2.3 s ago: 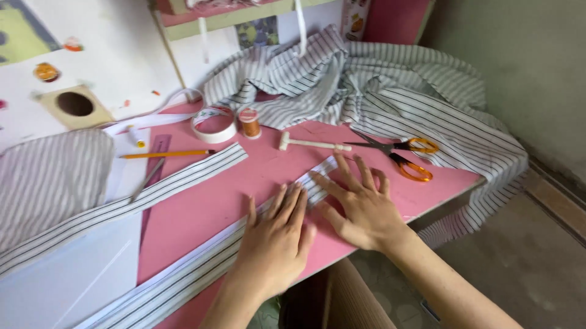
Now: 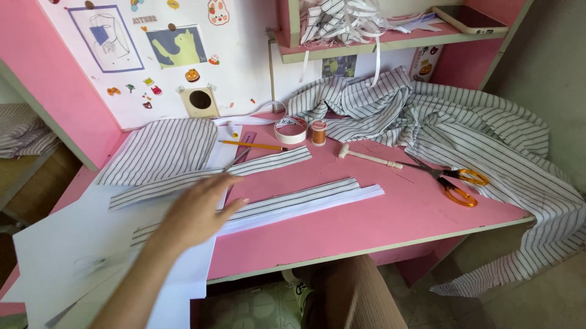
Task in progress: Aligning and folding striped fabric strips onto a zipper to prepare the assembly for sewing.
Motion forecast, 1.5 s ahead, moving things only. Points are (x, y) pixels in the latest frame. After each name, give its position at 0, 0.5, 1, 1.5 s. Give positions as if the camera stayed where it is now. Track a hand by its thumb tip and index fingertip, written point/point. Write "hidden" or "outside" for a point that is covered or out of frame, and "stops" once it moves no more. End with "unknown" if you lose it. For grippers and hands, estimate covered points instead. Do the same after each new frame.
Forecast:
white zipper with striped fabric strip: (261, 211) (237, 221) (248, 219) (249, 216)
left hand: (242, 205)/(244, 183) (320, 231)/(312, 196) (160, 266)/(142, 232) (224, 208)/(223, 180)
right hand: (390, 321)/(388, 277) (323, 237)/(332, 195) (329, 241)/(334, 196) (406, 170)/(409, 166)

